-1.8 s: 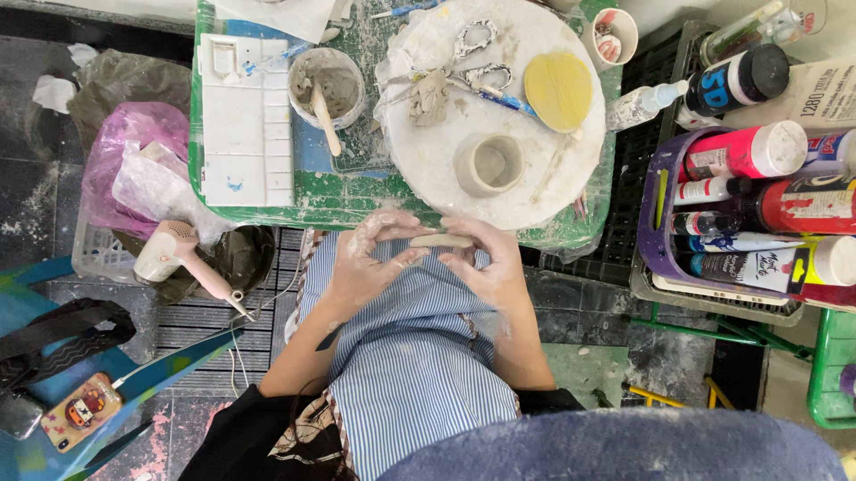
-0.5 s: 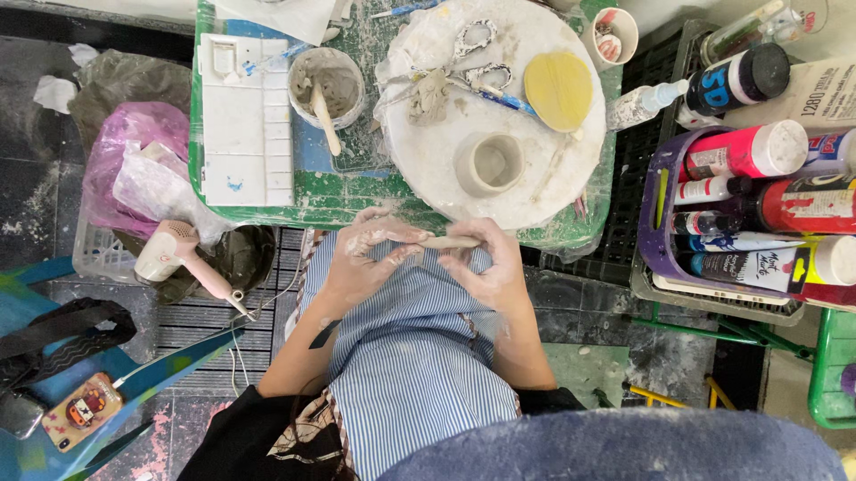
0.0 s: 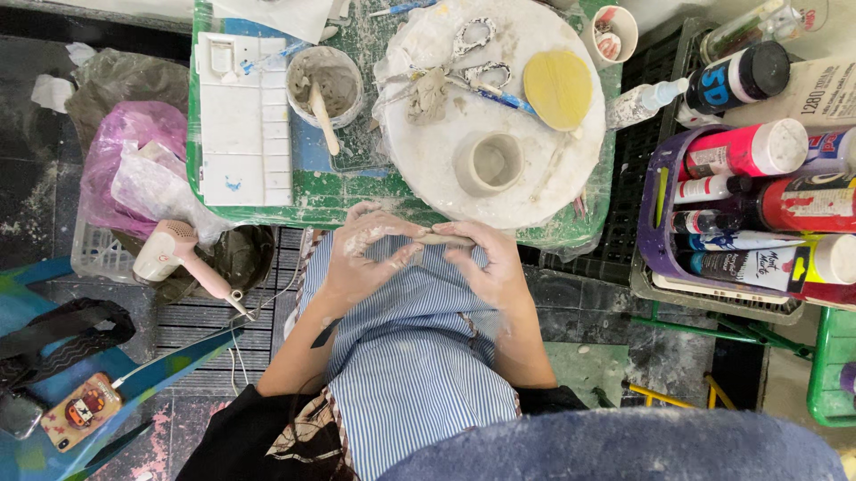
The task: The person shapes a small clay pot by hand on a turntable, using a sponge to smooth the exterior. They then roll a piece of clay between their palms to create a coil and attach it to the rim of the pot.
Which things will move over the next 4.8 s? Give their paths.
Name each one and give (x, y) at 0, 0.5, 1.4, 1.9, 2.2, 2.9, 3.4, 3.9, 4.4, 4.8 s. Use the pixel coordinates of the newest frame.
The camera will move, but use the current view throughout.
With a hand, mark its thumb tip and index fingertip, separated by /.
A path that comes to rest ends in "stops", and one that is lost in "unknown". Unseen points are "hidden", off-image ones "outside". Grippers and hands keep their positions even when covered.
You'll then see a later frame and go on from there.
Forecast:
left hand: (421, 253)/(416, 234) (416, 250)/(414, 232) (421, 253)/(420, 233) (415, 248)/(418, 224) (428, 259)/(424, 240) (434, 262)/(436, 234) (437, 269)/(434, 233) (430, 268)/(427, 244) (429, 263)/(426, 239) (423, 256)/(425, 241)
right hand: (445, 253)/(446, 229) (449, 248)/(443, 222) (444, 252)/(448, 232) (456, 251)/(468, 215) (453, 260)/(462, 238) (452, 252)/(460, 234) (452, 253)/(461, 235) (461, 252)/(462, 237) (435, 268)/(449, 236) (444, 260)/(444, 234)

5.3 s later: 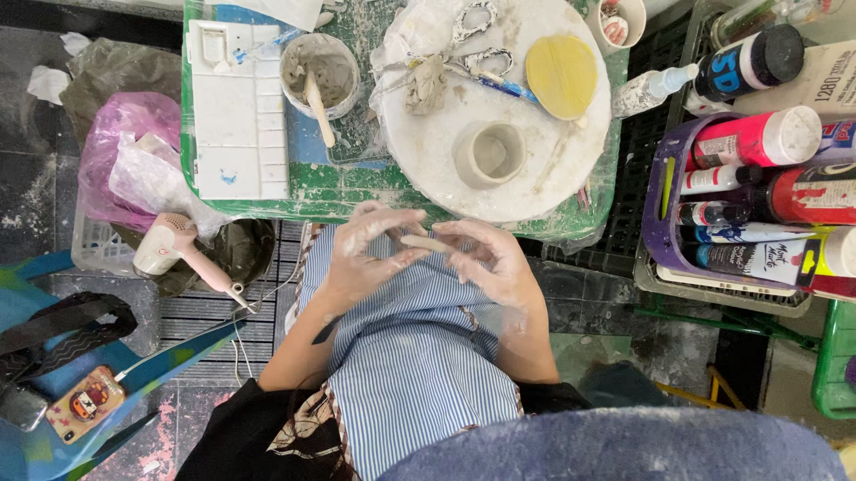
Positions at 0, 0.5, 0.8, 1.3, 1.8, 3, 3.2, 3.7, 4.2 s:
grey clay coil: (427, 243) (427, 238) (426, 232) (438, 237) (437, 233) hidden hidden (456, 252) (479, 248)
left hand: (425, 259)/(419, 222) (421, 248)/(422, 227) (425, 245)/(424, 225) (421, 239)/(418, 218) (426, 249)/(418, 221) (551, 330)/(579, 213) (491, 306)/(543, 212) (403, 197)/(474, 169) (462, 249)/(471, 217)
right hand: (450, 260)/(443, 229) (438, 253)/(449, 235) (438, 247)/(446, 233) (446, 251)/(458, 226) (448, 237)/(455, 219) (542, 268)/(535, 211) (571, 265)/(560, 201) (583, 284)/(587, 206) (497, 261)/(501, 244)

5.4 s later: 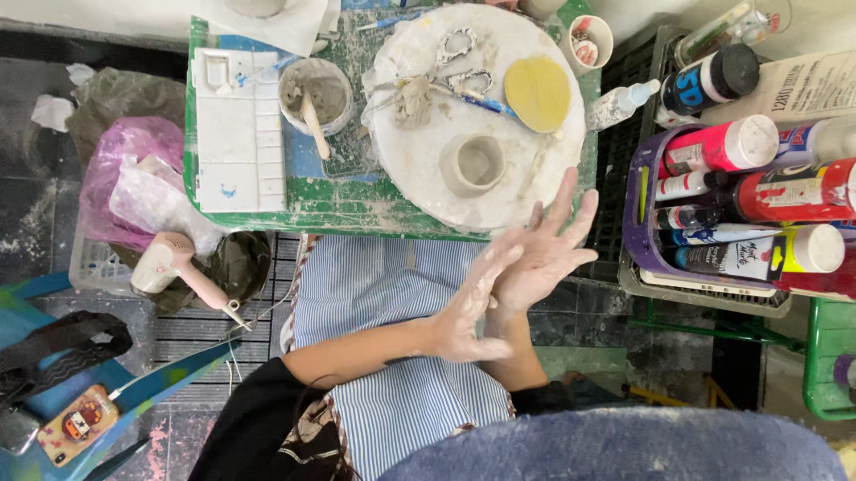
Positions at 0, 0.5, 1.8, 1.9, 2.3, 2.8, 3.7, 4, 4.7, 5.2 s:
grey clay coil: hidden hidden (495, 235) (497, 234) (501, 216) (505, 212) (490, 224) (463, 228) (426, 231) (426, 235)
left hand: (501, 322)/(507, 243) (448, 243)/(453, 201) (472, 235)/(491, 210) (471, 232)/(492, 206) (486, 229)/(495, 192) (484, 226)/(496, 192) (463, 243)/(459, 206) (443, 238)/(440, 219) (433, 249)/(426, 200) (439, 257)/(431, 207)
right hand: (557, 251)/(552, 206) (472, 265)/(487, 230) (490, 253)/(500, 224) (492, 251)/(503, 223) (497, 231)/(505, 210) (505, 225)/(514, 205) (499, 235)/(506, 217) (472, 244)/(479, 228) (454, 252)/(458, 236) (454, 247)/(457, 234)

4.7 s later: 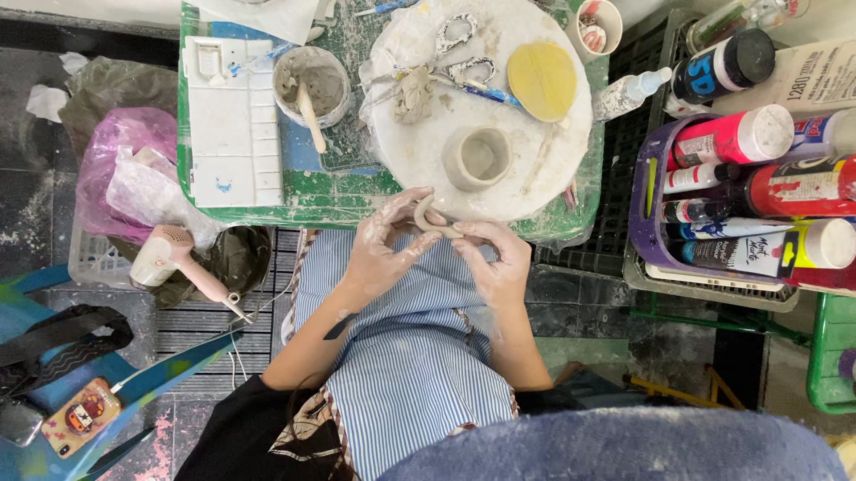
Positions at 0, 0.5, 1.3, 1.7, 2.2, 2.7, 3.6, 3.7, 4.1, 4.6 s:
grey clay coil: (431, 222) (431, 225) (397, 207) (395, 198) (406, 222) (393, 222) (386, 206) (391, 200) (391, 197) (418, 196)
rough lump of clay: (413, 92) (413, 92) (413, 92) (413, 92) (413, 92) (413, 92) (414, 69) (413, 69) (413, 60) (414, 46)
left hand: (438, 241)/(431, 189) (444, 249)/(437, 197) (381, 206)/(388, 170) (387, 203)/(394, 180) (401, 210)/(410, 196) (385, 202)/(397, 188) (416, 233)/(395, 174) (415, 233)/(394, 170) (407, 222)/(392, 167) (427, 211)/(403, 174)
right hand: (459, 243)/(463, 226) (459, 238)/(462, 224) (443, 78)/(445, 67) (417, 85)/(420, 77) (418, 211)/(419, 193) (442, 150)/(452, 130) (440, 66)/(444, 51) (433, 58)/(440, 50) (430, 62)/(423, 47) (491, 107)/(496, 101)

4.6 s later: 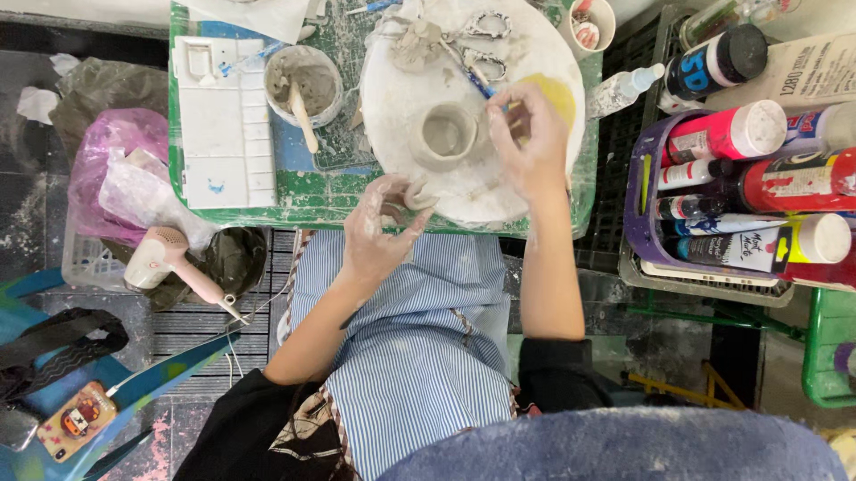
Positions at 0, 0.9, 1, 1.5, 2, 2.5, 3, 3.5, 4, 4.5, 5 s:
grey clay coil: (417, 196) (441, 180) (439, 180) (446, 183) (472, 200) (502, 201) (511, 194) (511, 198) (513, 195) (519, 208) (478, 231)
small clay pot: (444, 135) (444, 135) (444, 135) (444, 135) (444, 135) (459, 148) (482, 159) (486, 161) (489, 160) (499, 160) (495, 161)
rough lump of clay: (413, 45) (417, 54) (416, 51) (428, 122) stops
left hand: (427, 211)/(403, 174) (432, 202)/(436, 185) (432, 202)/(435, 185) (438, 203)/(440, 185) (452, 214)/(449, 196) (466, 210)/(461, 159) (477, 205)/(492, 166) (486, 201)/(495, 170) (487, 207)/(497, 174) (493, 211)/(501, 172) (469, 234)/(475, 214)
right hand: (490, 107)/(495, 101) (422, 49)/(419, 32) (435, 47)/(435, 22) (461, 210)/(471, 190) (494, 211)/(505, 189) (491, 216)/(516, 189) (508, 213)/(533, 183) (502, 205)/(525, 190) (503, 201)/(531, 186) (508, 217)/(534, 198) (482, 250)/(490, 218)

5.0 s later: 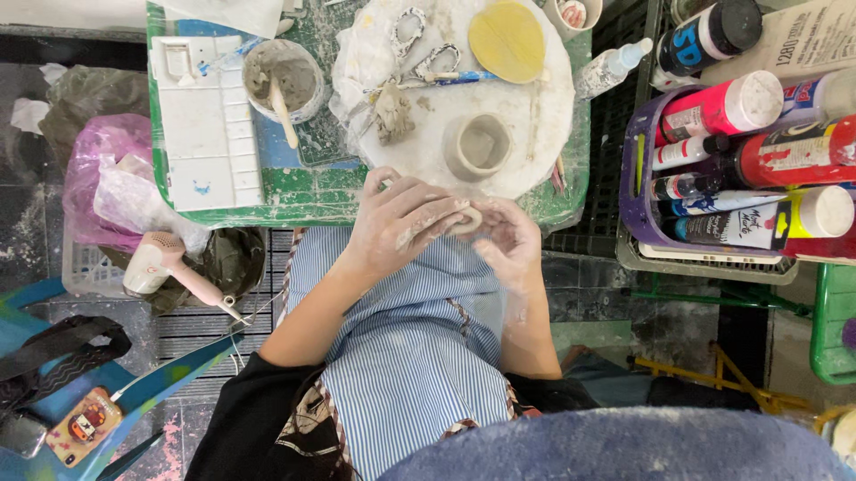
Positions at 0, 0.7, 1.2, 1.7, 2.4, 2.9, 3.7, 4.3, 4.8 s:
grey clay coil: (465, 219) (459, 217) (453, 219) (452, 232) (477, 223) (471, 228) (466, 230) (473, 229) (514, 197)
left hand: (455, 223)/(458, 202) (442, 236)/(433, 205) (441, 234)/(433, 212) (443, 235)/(436, 224) (383, 129)/(387, 96) (450, 225)/(446, 190) (458, 237)/(459, 212) (455, 238)/(457, 214) (451, 209)/(454, 184)
right hand: (472, 238)/(479, 204) (470, 219)/(474, 202) (462, 227)/(467, 208) (463, 232)/(467, 218) (486, 224)/(491, 199) (480, 232)/(491, 215) (481, 237)/(480, 215) (472, 246)/(478, 210) (515, 209)/(528, 191)

